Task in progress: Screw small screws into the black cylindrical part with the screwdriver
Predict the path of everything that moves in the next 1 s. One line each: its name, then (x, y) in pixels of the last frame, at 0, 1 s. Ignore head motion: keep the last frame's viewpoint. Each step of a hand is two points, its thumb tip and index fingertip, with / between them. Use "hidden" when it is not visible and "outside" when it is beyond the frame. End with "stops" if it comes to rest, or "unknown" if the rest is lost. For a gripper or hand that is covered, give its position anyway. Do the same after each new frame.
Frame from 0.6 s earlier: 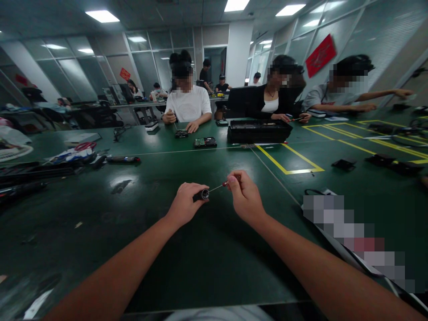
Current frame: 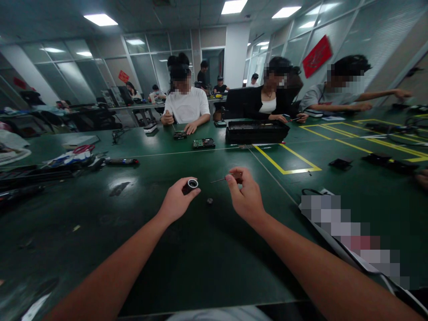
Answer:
black cylindrical part: (190, 185) (204, 199)
left hand: (198, 189)/(197, 179) (208, 201)/(211, 201)

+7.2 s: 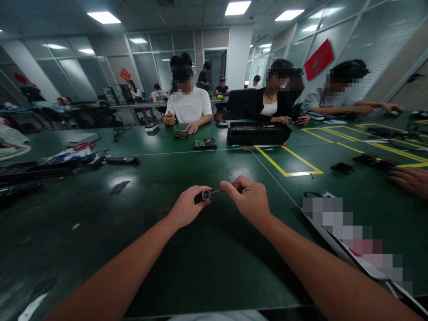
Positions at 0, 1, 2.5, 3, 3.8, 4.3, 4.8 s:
right hand: (222, 183)/(231, 194) (226, 185)/(220, 182) (223, 190)/(218, 183) (224, 180)/(224, 182) (226, 179)/(224, 183) (225, 185)/(221, 186) (223, 184)/(220, 187)

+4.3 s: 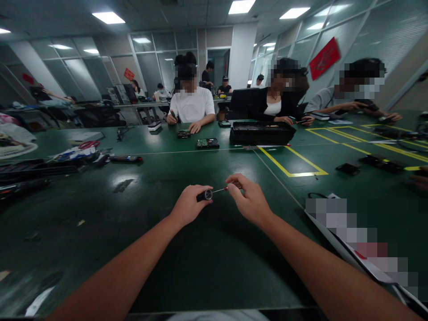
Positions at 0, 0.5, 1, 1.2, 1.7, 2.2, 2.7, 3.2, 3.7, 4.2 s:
right hand: (228, 185)/(224, 185) (226, 184)/(223, 187) (223, 190)/(219, 186) (225, 184)/(219, 185) (228, 183)/(222, 185) (225, 183)/(223, 188) (237, 173)/(234, 179) (230, 179)/(228, 181) (223, 185)/(224, 186) (227, 181)/(222, 186)

